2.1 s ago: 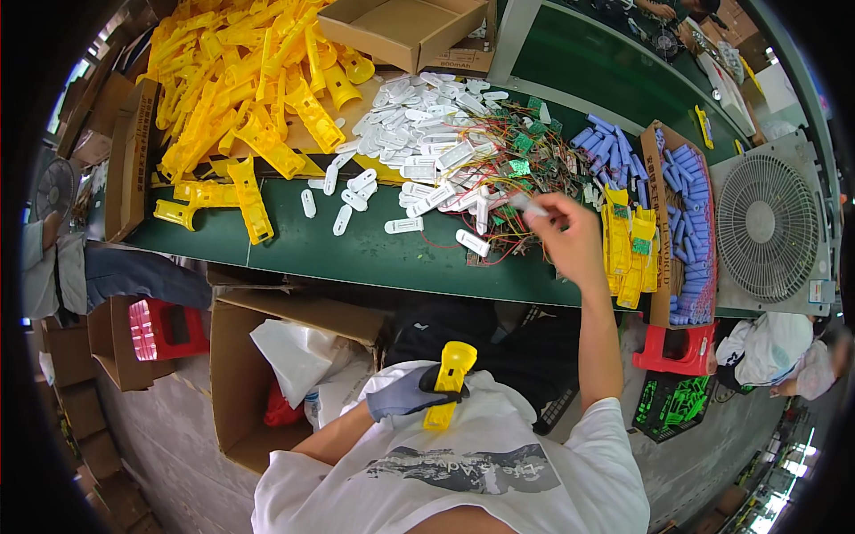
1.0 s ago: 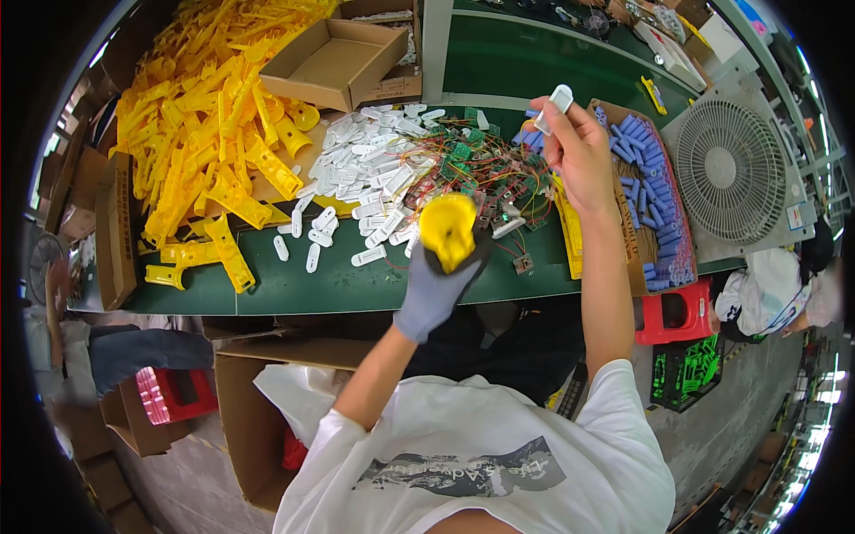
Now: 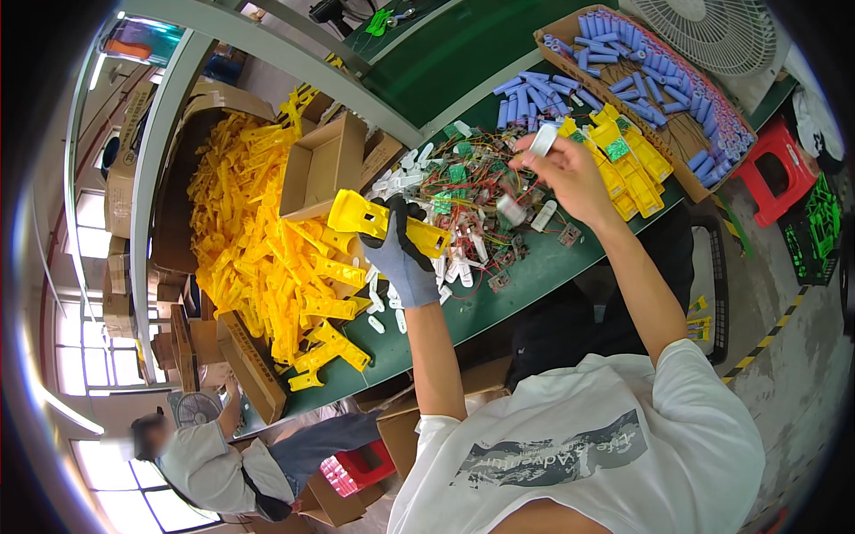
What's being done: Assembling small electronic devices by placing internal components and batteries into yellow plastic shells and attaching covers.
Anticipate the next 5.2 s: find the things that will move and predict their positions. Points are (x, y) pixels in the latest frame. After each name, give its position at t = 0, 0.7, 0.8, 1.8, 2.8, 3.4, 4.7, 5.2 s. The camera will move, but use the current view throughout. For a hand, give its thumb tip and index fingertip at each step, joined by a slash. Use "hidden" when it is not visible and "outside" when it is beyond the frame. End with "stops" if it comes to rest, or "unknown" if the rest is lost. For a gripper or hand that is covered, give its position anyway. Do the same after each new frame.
yellow plastic shell: (389, 224) (399, 255) (404, 257) (504, 313) (424, 300) (421, 294) (538, 307) (544, 302)
green circuit board wired to a white module: (541, 143) (496, 270) (499, 267) (558, 336) (502, 309) (564, 302) (539, 290) (548, 278)
left hand: (393, 205)/(384, 204) (396, 235)/(393, 219) (408, 243)/(401, 227) (508, 304)/(495, 296) (401, 286)/(420, 277) (404, 282)/(412, 270) (533, 296)/(514, 272) (522, 286)/(530, 266)
right hand: (527, 157)/(516, 146) (506, 282)/(518, 291) (505, 285)/(516, 295) (558, 325)/(534, 290) (550, 303)/(541, 288) (573, 307)/(552, 285) (554, 293)/(550, 284) (562, 276)/(556, 266)

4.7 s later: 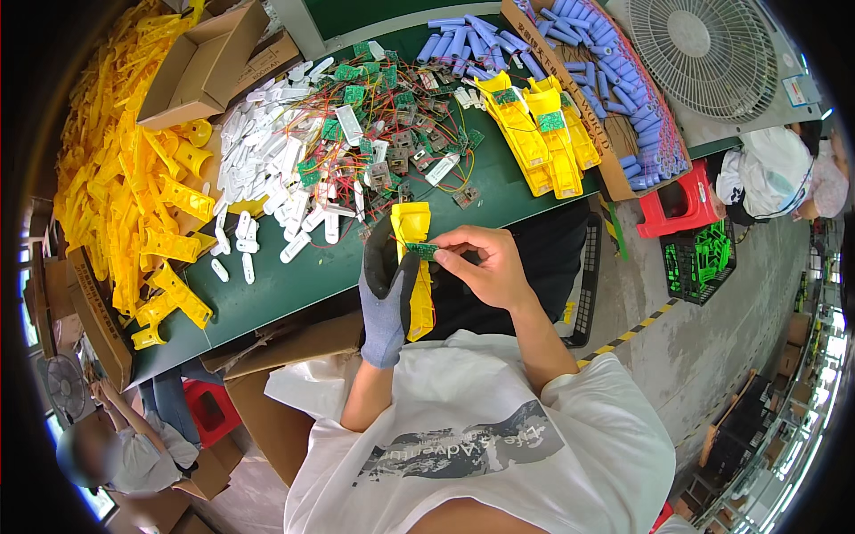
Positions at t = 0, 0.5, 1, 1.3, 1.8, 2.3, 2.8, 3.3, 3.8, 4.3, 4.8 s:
yellow plastic shell: (415, 270) (426, 266) (424, 263) (421, 260) (427, 265) (397, 291) (341, 328) (297, 320) (334, 264) (357, 265) (379, 261)
green circuit board wired to a white module: (421, 251) (435, 239) (431, 243) (422, 242) (423, 245) (390, 277) (327, 318) (279, 312) (330, 256) (350, 253) (375, 244)
white oval plastic cover: hidden hidden hidden hidden hidden (244, 247) (244, 247) (259, 233) (340, 250) (358, 249) (382, 244)
left hand: (412, 256)/(393, 224) (403, 243)/(414, 220) (403, 244)/(411, 221) (412, 248)/(405, 222) (412, 252)/(405, 226) (388, 276)/(368, 252) (326, 320)/(321, 306) (275, 312)/(274, 302) (329, 261)/(318, 242) (350, 259)/(340, 239) (374, 257)/(368, 237)
right hand: (439, 258)/(435, 246) (452, 239)/(447, 227) (447, 241)/(442, 230) (437, 240)/(440, 235) (437, 242)/(441, 252) (432, 240)/(434, 249) (289, 246)/(285, 233) (271, 235)/(278, 225) (347, 246)/(361, 255) (366, 262)/(374, 256) (388, 258)/(380, 230)

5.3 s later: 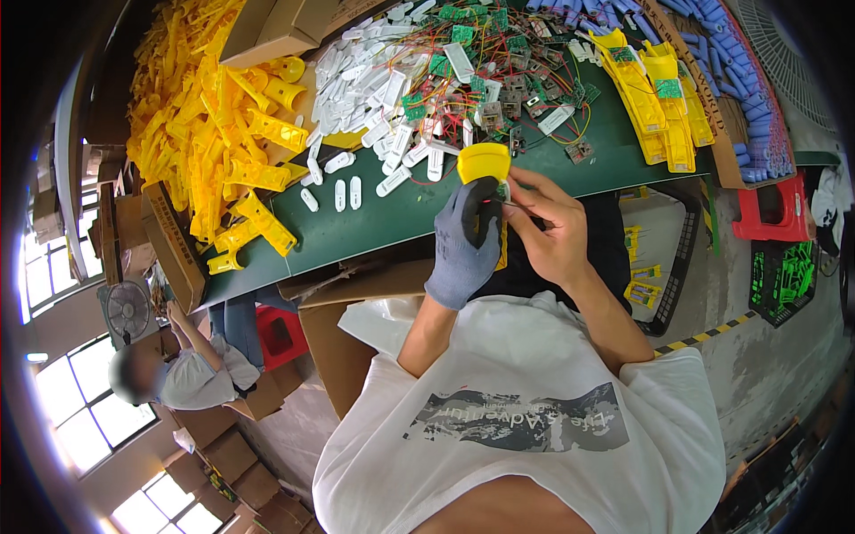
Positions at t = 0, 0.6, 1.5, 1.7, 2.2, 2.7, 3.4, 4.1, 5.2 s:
yellow plastic shell: (492, 203) (511, 205) (522, 215) (520, 220) (515, 231) (507, 240) (523, 208) (453, 198) (467, 202)
green circuit board wired to a white module: (496, 194) (511, 189) (517, 198) (515, 204) (509, 218) (501, 227) (524, 193) (436, 186) hidden
white oval plastic cover: (508, 195) (520, 189) (527, 193) (523, 201) (519, 215) (514, 224) (544, 190) (449, 184) hidden
left hand: (487, 207)/(488, 184) (524, 226)/(476, 152) (387, 170)/(345, 149) (346, 117)/(311, 105) (344, 70)/(328, 68) (337, 60)/(328, 53) (384, 178)/(371, 153) (457, 206)/(454, 189) (505, 221)/(504, 192)
right hand: (505, 207)/(503, 183) (527, 198)/(525, 162) (532, 205)/(525, 183) (528, 212)/(522, 189) (521, 227)/(516, 206) (513, 236)/(508, 214) (532, 208)/(529, 182) (588, 48)/(583, 42) (570, 197)/(577, 187)

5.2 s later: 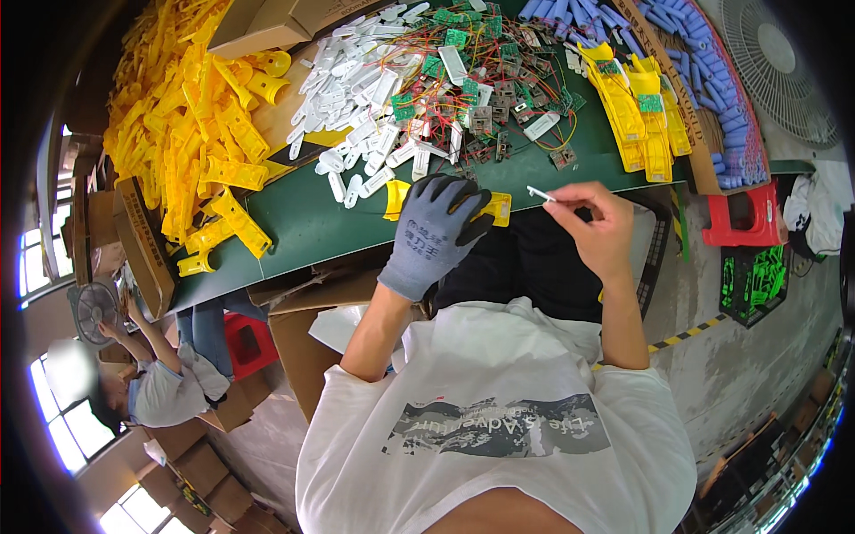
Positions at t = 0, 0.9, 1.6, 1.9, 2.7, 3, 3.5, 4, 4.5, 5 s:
yellow plastic shell: (448, 204) (476, 191) (459, 198) (454, 196) (461, 187) (472, 187) (467, 183) (471, 188) (469, 195) (467, 199)
small white plastic clip: (541, 195) (537, 176) (520, 173) (517, 167) (510, 175) (522, 176) hidden hidden hidden hidden
purple cylindrical battery: hidden hidden hidden hidden hidden hidden (481, 184) (494, 183) (490, 189) (499, 194)
left hand: (485, 224)/(485, 195) (500, 199)/(493, 181) (482, 208)/(476, 190) (478, 206)/(471, 188) (456, 198)/(446, 183) (465, 197)/(452, 178) (463, 199)/(457, 172) (461, 204)/(457, 177) (469, 213)/(463, 183) (474, 231)/(454, 183)
right hand: (551, 201)/(558, 191) (549, 195)/(553, 193) (537, 194)/(534, 190) (541, 192)/(533, 186) (537, 76)/(541, 72) (552, 7)/(562, 2) (495, 191)/(496, 169) (501, 191)/(504, 173) (505, 199)/(497, 185) (515, 211)/(503, 199)

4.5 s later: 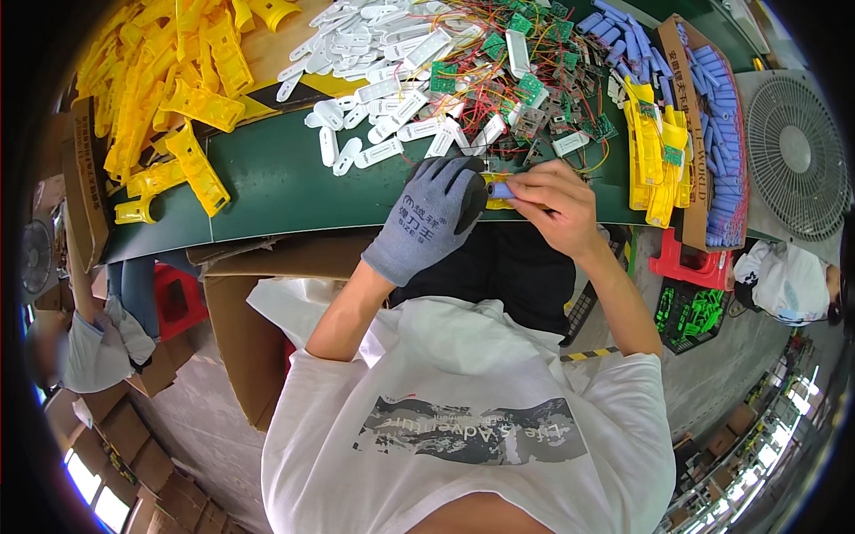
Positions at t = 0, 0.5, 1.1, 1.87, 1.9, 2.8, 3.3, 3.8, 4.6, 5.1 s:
yellow plastic shell: (484, 191) (476, 179) outside outside stops
purple cylindrical battery: (509, 191) (516, 199) outside outside outside outside outside hidden hidden hidden
yellow plastic shell with circuit board: (669, 168) (669, 168) (669, 168) (669, 168) (669, 168) (676, 198) (682, 221) (535, 198) (501, 191) (496, 197)
purple cylindrical battery: hidden hidden hidden hidden hidden (676, 244) (675, 236) (567, 192) (524, 175) (511, 193)
left hand: (470, 207)/(475, 175) (478, 229)/(476, 176) (573, 247)/(605, 223) (620, 170)/(645, 170) (622, 169)/(648, 169) (637, 174)/(654, 173) (600, 201)/(639, 187) (501, 212)/(508, 197) (476, 200)/(483, 182) (472, 211)/(482, 191)
right hand: (512, 203)/(513, 188) (521, 218)/(517, 204) outside (606, 41)/(619, 44) (608, 43)/(620, 47) (679, 259)/(675, 252) (673, 249)/(670, 250) (567, 201)/(583, 199) (521, 187)/(538, 173) (520, 204)/(524, 191)

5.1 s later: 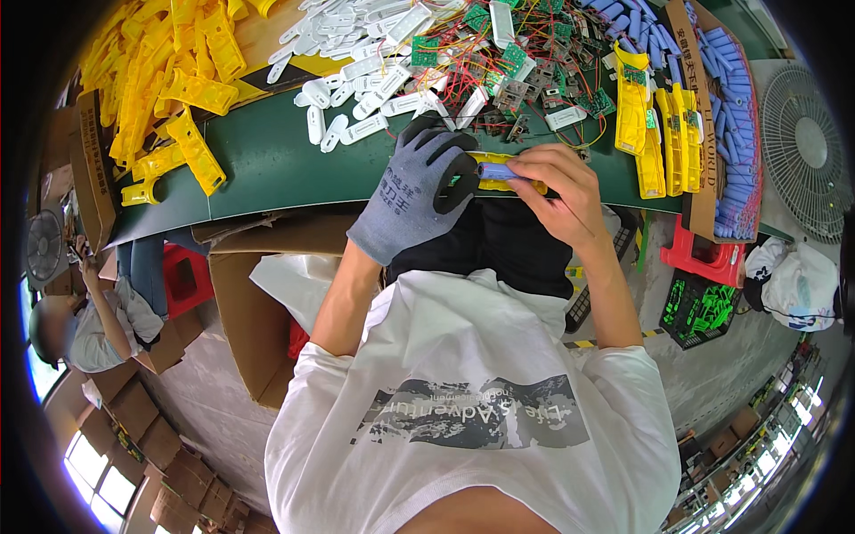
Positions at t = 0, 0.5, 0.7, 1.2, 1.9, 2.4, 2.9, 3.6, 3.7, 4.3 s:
yellow plastic shell with circuit board: (478, 172) (482, 172) (478, 174) (495, 174) (494, 168) (494, 170) (492, 166) (466, 171) (463, 169) (505, 163)
purple cylindrical battery: (504, 171) (504, 173) (503, 173) (518, 173) (517, 170) (516, 171) (515, 168) (490, 169) (486, 166) (537, 166)
small white plastic clip: hidden hidden hidden hidden hidden (667, 75) (578, 166) (545, 161) (543, 159) hidden
left hand: (463, 188)/(471, 168) (462, 184)/(467, 166) (459, 184)/(464, 166) (471, 184)/(479, 165) (470, 183)/(479, 162) (470, 182)/(475, 161) (474, 177)/(479, 154) (486, 182)/(487, 158) (485, 183)/(487, 157) (446, 194)/(425, 148)
right hand: (514, 182)/(516, 168) (512, 184)/(511, 171) (511, 187)/(505, 174) (669, 75)/(671, 72) (654, 92)/(661, 90) (670, 76)/(674, 77) (589, 153)/(590, 152) (546, 171)/(546, 159) (549, 170)/(546, 150) (550, 203)/(553, 154)

